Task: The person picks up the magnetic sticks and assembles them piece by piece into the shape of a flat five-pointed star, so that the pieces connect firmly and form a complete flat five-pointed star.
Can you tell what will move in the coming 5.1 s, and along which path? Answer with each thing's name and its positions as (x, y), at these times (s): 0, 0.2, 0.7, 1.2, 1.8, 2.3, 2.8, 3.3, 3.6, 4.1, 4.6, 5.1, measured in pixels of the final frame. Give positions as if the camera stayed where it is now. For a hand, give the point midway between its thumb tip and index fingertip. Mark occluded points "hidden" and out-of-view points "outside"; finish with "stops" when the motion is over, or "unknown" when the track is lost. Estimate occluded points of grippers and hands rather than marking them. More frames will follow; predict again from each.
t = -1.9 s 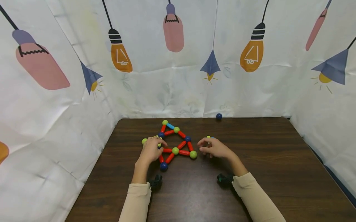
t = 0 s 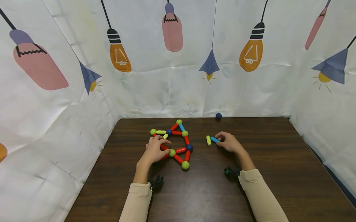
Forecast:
light blue magnetic stick: (215, 140) (216, 139) (208, 140) (199, 147) (198, 146) (196, 144) (192, 149) stops
yellow-green magnetic stick: (209, 140) (209, 140) (209, 140) hidden hidden hidden (208, 140) (209, 142) (210, 144) (213, 146) (214, 144) (207, 141)
left hand: (165, 148) (164, 149) (160, 149) (160, 152) (168, 153) (168, 155) (161, 155) (161, 151) stops
right hand: (212, 141) (214, 140) (205, 142) (196, 148) (195, 147) (194, 144) (201, 140) (206, 142) (206, 144) (208, 148) (210, 146) (202, 143)

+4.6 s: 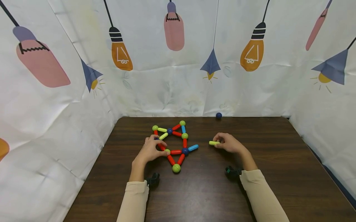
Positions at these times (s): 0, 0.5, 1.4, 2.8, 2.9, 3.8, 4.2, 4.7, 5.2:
yellow-green magnetic stick: (214, 143) (207, 140) (192, 137) stops
dark blue magnetic ball: (219, 115) (219, 115) (219, 115) (219, 116) (219, 116) (219, 125) (218, 131) (207, 138) (200, 140)
right hand: (210, 145) (203, 142) (187, 139) (212, 119) (212, 118) (212, 127) (211, 132) (200, 140) (193, 142)

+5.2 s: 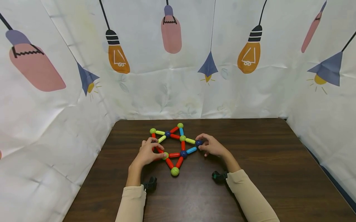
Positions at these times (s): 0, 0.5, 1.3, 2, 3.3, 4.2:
magnetic stick-and-ball star assembly: (172, 146) (172, 145) (172, 146) (175, 145) (191, 143) (191, 143)
light blue magnetic stick: (191, 150) (191, 150) (192, 149) (195, 148) (211, 141) (211, 141)
yellow-green magnetic stick: (190, 141) (190, 141) (191, 141) (193, 141) (208, 133) (208, 134)
dark blue magnetic ball: (199, 143) (199, 145) (199, 144) (202, 143) (216, 132) (216, 133)
left hand: (159, 154) (159, 154) (159, 154) (163, 154) (175, 152) (171, 150)
right hand: (192, 145) (193, 146) (192, 147) (196, 145) (204, 143) (205, 142)

